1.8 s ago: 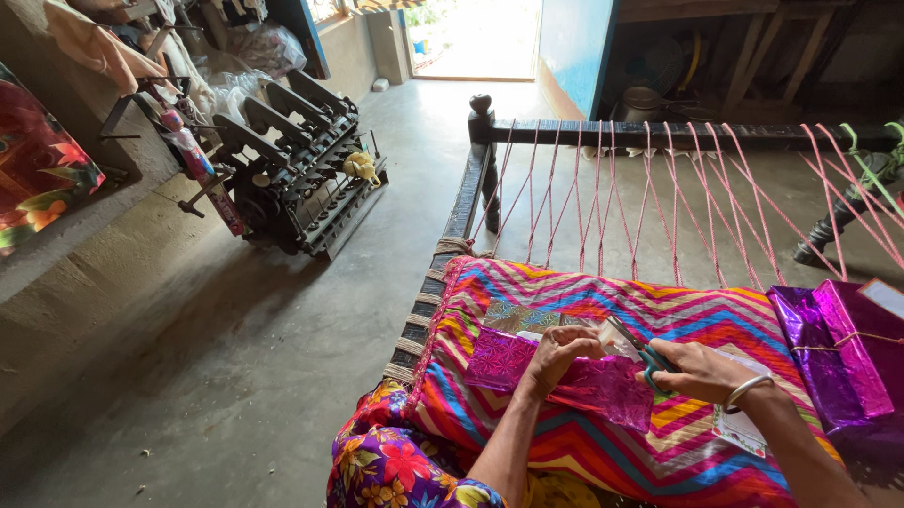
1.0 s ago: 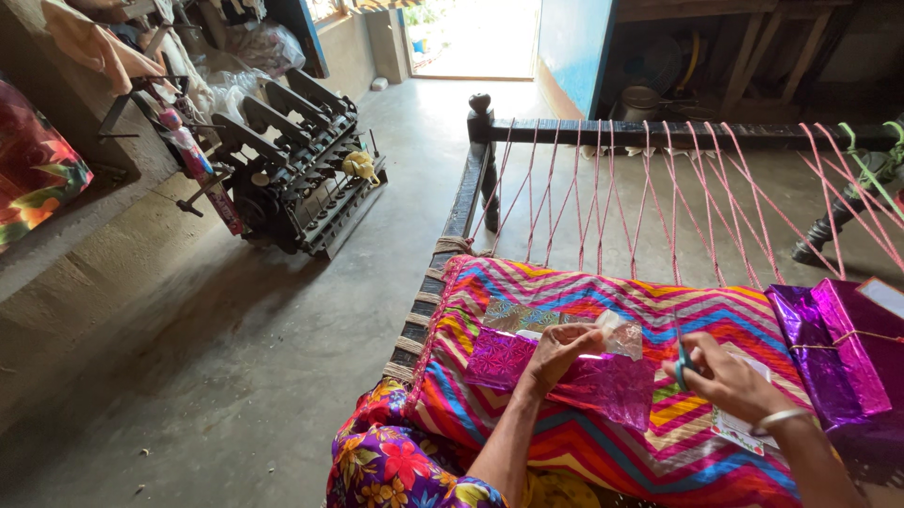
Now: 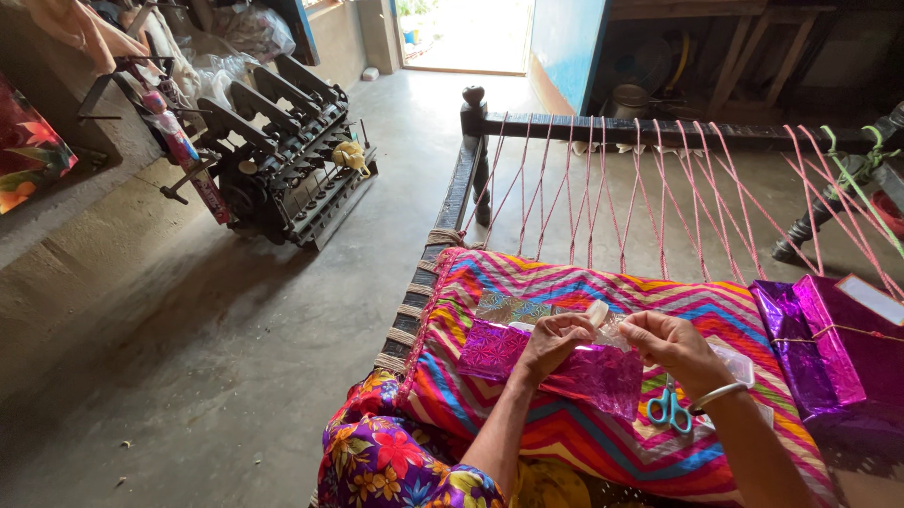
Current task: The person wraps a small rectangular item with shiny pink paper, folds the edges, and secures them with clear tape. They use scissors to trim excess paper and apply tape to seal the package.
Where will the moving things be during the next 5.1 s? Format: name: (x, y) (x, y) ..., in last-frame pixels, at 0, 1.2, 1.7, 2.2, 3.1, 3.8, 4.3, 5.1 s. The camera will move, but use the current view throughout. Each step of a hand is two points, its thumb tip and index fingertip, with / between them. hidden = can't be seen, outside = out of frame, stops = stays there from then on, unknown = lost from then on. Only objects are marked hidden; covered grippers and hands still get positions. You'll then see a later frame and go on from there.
roll of clear tape: (597, 313) (594, 312) (593, 311) (586, 305) (555, 303) (523, 286) (493, 292) (493, 292)
left hand: (590, 331)/(594, 333) (590, 330)/(592, 331) (588, 329)/(591, 330) (567, 308)/(590, 311) (532, 294)/(551, 285) (521, 273)/(522, 283) (572, 373)/(555, 338) (571, 363)/(549, 327)
right hand: (627, 327)/(618, 332) (612, 334)/(606, 339) (612, 330)/(607, 337) (646, 305)/(636, 305) (575, 355)/(583, 306) (563, 357)/(579, 302) (566, 359)/(584, 302) (576, 332)/(591, 280)

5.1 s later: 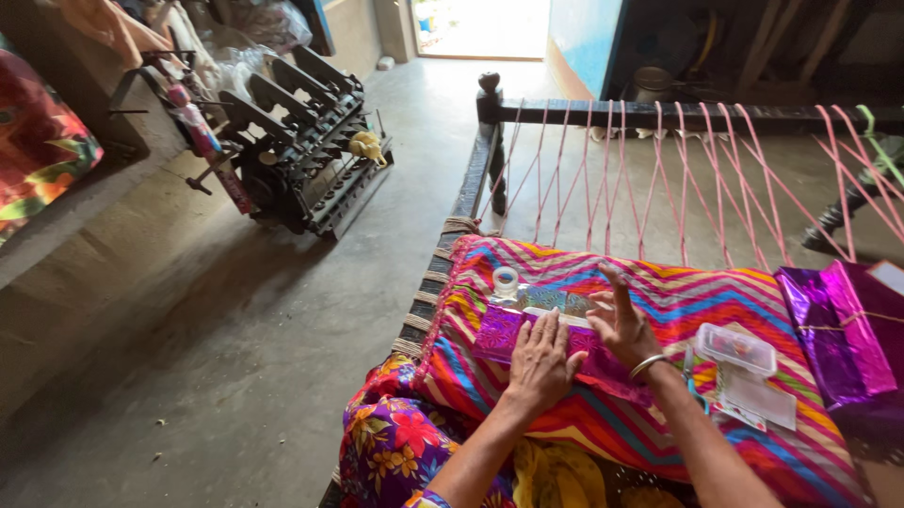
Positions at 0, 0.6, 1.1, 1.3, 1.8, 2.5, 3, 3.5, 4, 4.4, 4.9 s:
left hand: (584, 352)/(563, 316) (582, 352)/(563, 323) (582, 354)/(563, 324) (581, 353)/(561, 322) (587, 355)/(559, 319) (576, 357)/(547, 319) (594, 382)/(582, 337) (597, 394)/(583, 338) stops
right hand: (590, 321)/(605, 269) (587, 309)/(602, 255) (583, 318)/(604, 254) (583, 346)/(602, 271) (592, 337)/(614, 271) (593, 337)/(616, 272) (593, 335)/(618, 272) (608, 297)/(615, 287) (592, 316)/(592, 316) (592, 320)/(593, 320) (583, 311)/(578, 309)

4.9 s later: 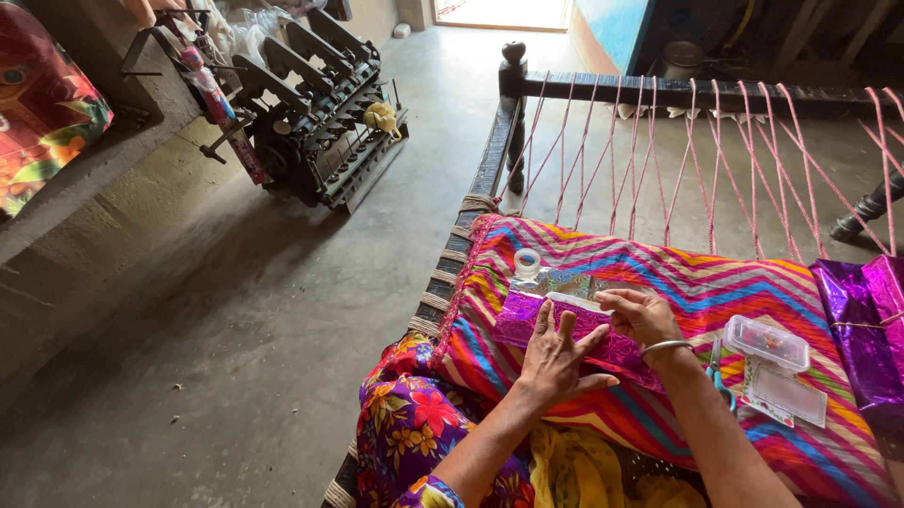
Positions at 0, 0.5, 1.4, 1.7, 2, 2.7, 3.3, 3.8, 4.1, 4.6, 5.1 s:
left hand: (617, 380)/(608, 324) (618, 383)/(608, 322) (618, 383)/(607, 321) (618, 383)/(606, 321) (619, 385)/(606, 321) (619, 386)/(605, 322) (618, 386)/(601, 324) (620, 392)/(603, 322) (618, 392)/(603, 325) (618, 390)/(602, 325) (610, 361)/(573, 305)
right hand: (605, 297)/(600, 295) (605, 306)/(604, 305) (611, 309)/(613, 310) (611, 311)/(614, 312) (613, 312)/(617, 315) (610, 313)/(618, 316) (606, 312)/(616, 314) (606, 314)/(616, 316) (605, 315)/(615, 319) (616, 316)/(604, 300) (614, 325)/(590, 312)

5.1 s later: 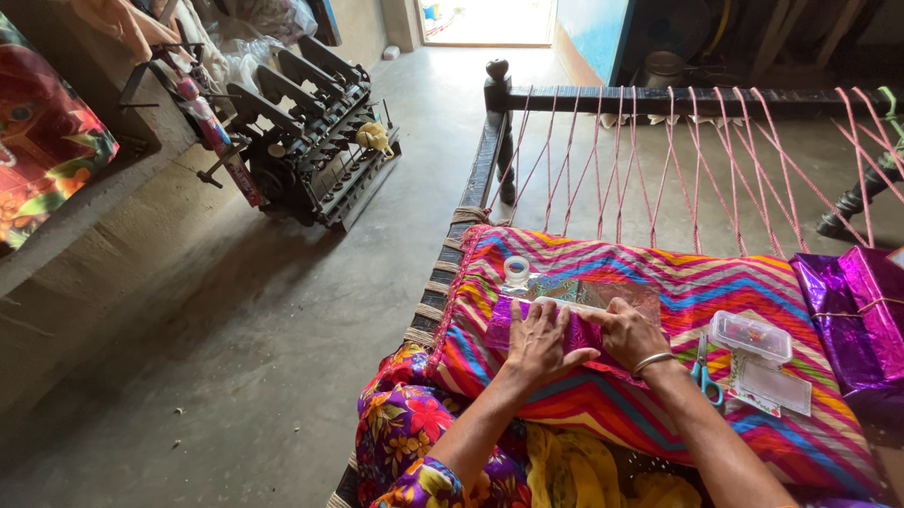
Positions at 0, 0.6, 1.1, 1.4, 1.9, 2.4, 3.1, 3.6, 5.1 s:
roll of clear tape: (516, 268) (516, 268) (516, 268) (516, 268) (516, 268) (512, 269) (594, 308) (603, 319) (601, 333)
left hand: (600, 356)/(562, 305) (576, 324)/(547, 301) (586, 338)/(572, 304) (574, 316)/(564, 309) (552, 301)/(538, 307) (506, 273)/(507, 272) (573, 315)/(588, 307) (594, 308)/(600, 326) (586, 318)/(603, 329)
right hand: (603, 322)/(579, 311) (609, 319)/(596, 316) (605, 317)/(586, 309) (609, 315)/(592, 320) (613, 317)/(602, 322) (647, 324)/(645, 299) (604, 311)/(599, 284) (608, 331)/(612, 293) (618, 332)/(611, 317)

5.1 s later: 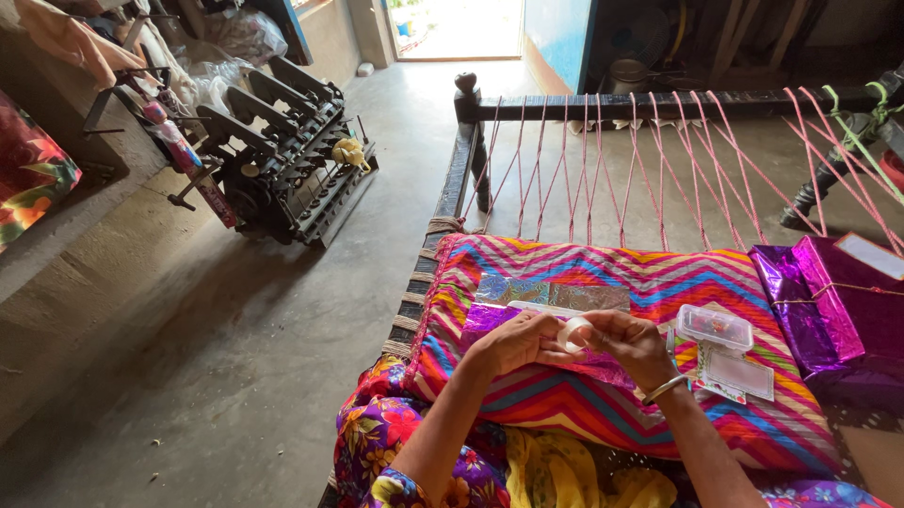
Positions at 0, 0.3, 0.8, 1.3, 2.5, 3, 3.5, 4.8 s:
left hand: (560, 320)/(577, 330) (558, 321)/(574, 332) (561, 322)/(574, 323) (565, 326)/(568, 315) (553, 326)/(552, 314) (558, 309)/(570, 317) (555, 322)/(564, 329) (555, 322)/(563, 332)

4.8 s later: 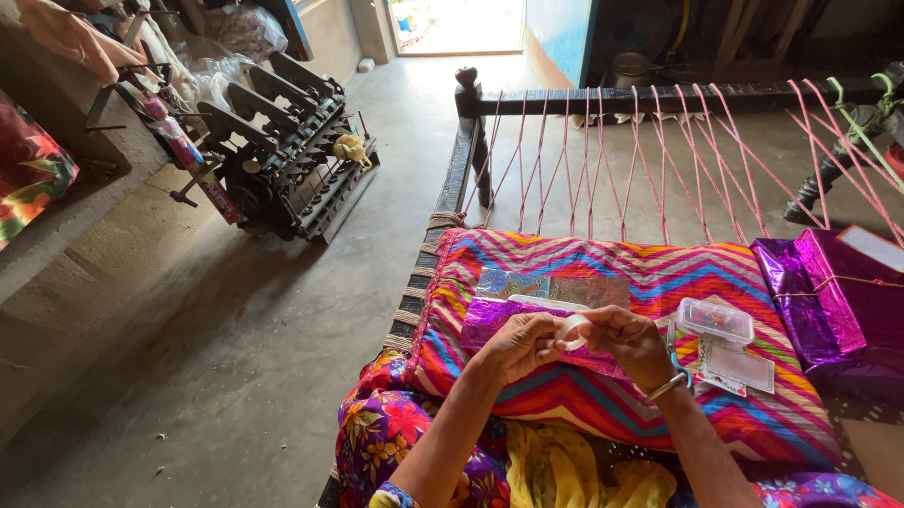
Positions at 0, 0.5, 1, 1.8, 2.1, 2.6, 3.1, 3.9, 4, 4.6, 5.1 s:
roll of clear tape: (573, 332) (572, 330) (578, 332) (576, 344) (576, 346) (570, 353) (564, 347) (568, 351) (569, 351) (565, 343) (563, 332)
left hand: (555, 317)/(564, 327) (552, 312)/(566, 321) (556, 320)/(570, 318) (563, 325)/(573, 327) (566, 337)/(578, 334) (564, 341)/(574, 339) (557, 335)/(570, 331) (563, 338)/(573, 336) (564, 339)/(574, 335) (557, 333)/(571, 328) (555, 318)/(574, 305)
right hand: (590, 333)/(583, 317) (590, 332)/(583, 316) (590, 329)/(580, 300) (598, 335)/(585, 323) (600, 336)/(584, 321) (589, 343)/(584, 327) (599, 333)/(593, 314) (585, 351)/(588, 328) (585, 353)/(590, 329) (603, 354)/(598, 335) (606, 345)/(607, 334)

